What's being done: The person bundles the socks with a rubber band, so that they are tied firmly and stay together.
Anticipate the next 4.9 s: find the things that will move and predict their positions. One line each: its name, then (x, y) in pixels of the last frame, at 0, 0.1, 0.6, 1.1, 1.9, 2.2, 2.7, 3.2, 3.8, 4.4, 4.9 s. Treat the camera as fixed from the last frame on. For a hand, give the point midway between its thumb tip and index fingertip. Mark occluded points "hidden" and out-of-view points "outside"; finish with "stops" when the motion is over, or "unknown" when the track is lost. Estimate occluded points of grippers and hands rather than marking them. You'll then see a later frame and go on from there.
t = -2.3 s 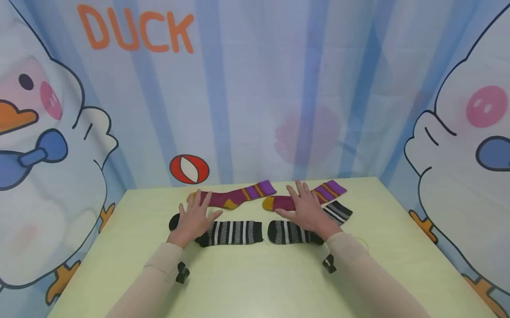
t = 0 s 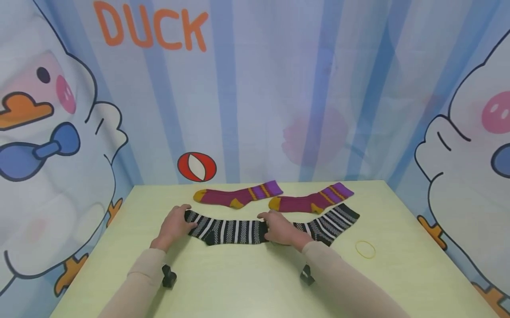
black and white striped sock: (221, 231) (221, 231) (220, 231) (221, 230) (221, 231) (221, 231) (225, 235) (236, 243) (250, 256) (263, 274) (268, 276)
left hand: (197, 211) (197, 211) (194, 210) (187, 212) (187, 212) (187, 213) (192, 209) (202, 214) (215, 225) (226, 245) (223, 251)
right hand: (261, 220) (262, 219) (260, 214) (260, 212) (261, 213) (260, 214) (265, 212) (277, 216) (291, 224) (306, 241) (313, 248)

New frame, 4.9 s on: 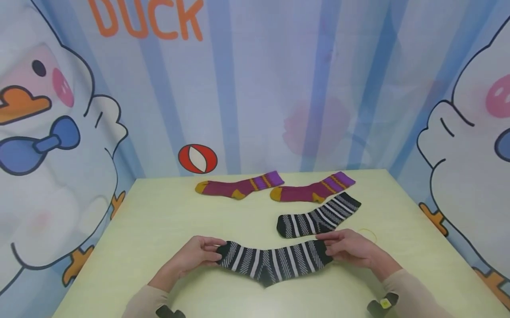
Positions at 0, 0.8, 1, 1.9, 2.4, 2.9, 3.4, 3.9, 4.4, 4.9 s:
left hand: (226, 242) (228, 245) (228, 246) (228, 242) (226, 238) (236, 221) (258, 208) (266, 209) (278, 210) (281, 212)
right hand: (314, 237) (318, 240) (318, 240) (319, 236) (323, 230) (331, 217) (339, 201) (348, 192) (347, 187) (343, 190)

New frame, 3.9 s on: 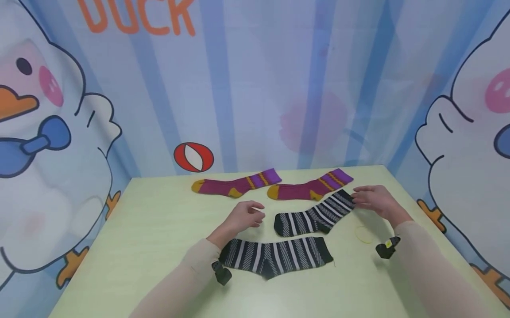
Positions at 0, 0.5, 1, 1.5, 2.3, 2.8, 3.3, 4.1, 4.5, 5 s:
black and white striped sock: (316, 217) (316, 217) (316, 219) (316, 218) (316, 218) (316, 219) (316, 218) (303, 215) (294, 217) (282, 225)
left hand: (263, 207) (275, 209) (278, 211) (276, 216) (279, 209) (276, 206) (278, 207) (263, 199) (253, 200) (240, 205)
right hand: (345, 189) (345, 185) (341, 187) (343, 195) (341, 187) (339, 191) (342, 188) (334, 187) (329, 190) (325, 199)

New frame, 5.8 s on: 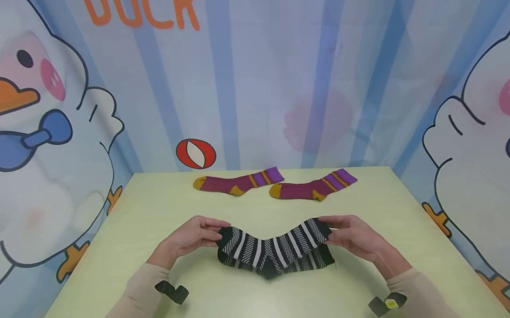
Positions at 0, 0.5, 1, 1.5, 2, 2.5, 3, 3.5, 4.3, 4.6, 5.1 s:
left hand: (228, 225) (230, 232) (230, 233) (229, 233) (228, 233) (226, 234) (227, 233) (225, 223) (212, 193) (208, 188) (201, 182)
right hand: (317, 222) (316, 235) (319, 239) (320, 239) (319, 243) (320, 243) (318, 241) (318, 221) (298, 183) (287, 175) (279, 168)

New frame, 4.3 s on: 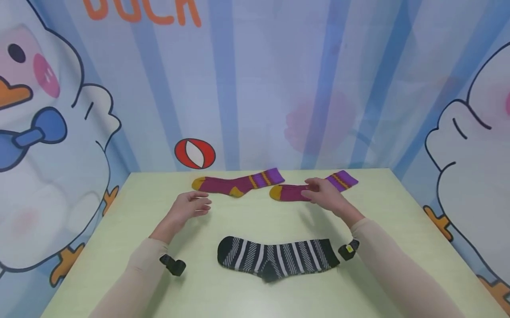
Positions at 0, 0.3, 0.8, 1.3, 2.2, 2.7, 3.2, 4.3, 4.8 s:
maroon and purple sock with yellow toe: (239, 185) (239, 185) (239, 185) (239, 185) (238, 185) (238, 189) (238, 190) (242, 192) (254, 196)
left hand: (211, 194) (207, 188) (200, 183) (196, 180) (200, 181) (199, 184) (202, 184) (205, 174) (212, 175)
right hand: (299, 185) (288, 176) (280, 169) (278, 166) (273, 174) (271, 179) (273, 178) (281, 172) (294, 174)

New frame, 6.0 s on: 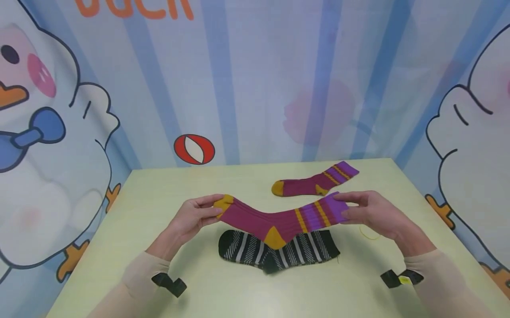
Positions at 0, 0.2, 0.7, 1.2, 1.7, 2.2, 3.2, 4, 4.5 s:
maroon and purple sock with yellow toe: (277, 227) (277, 242) (275, 250) stops
left hand: (224, 198) (227, 211) (226, 223) (227, 226) (228, 230) (227, 233) (226, 234) (227, 219) (250, 202)
right hand: (329, 200) (327, 212) (321, 224) (320, 231) (322, 234) (322, 232) (324, 232) (329, 226) (332, 211)

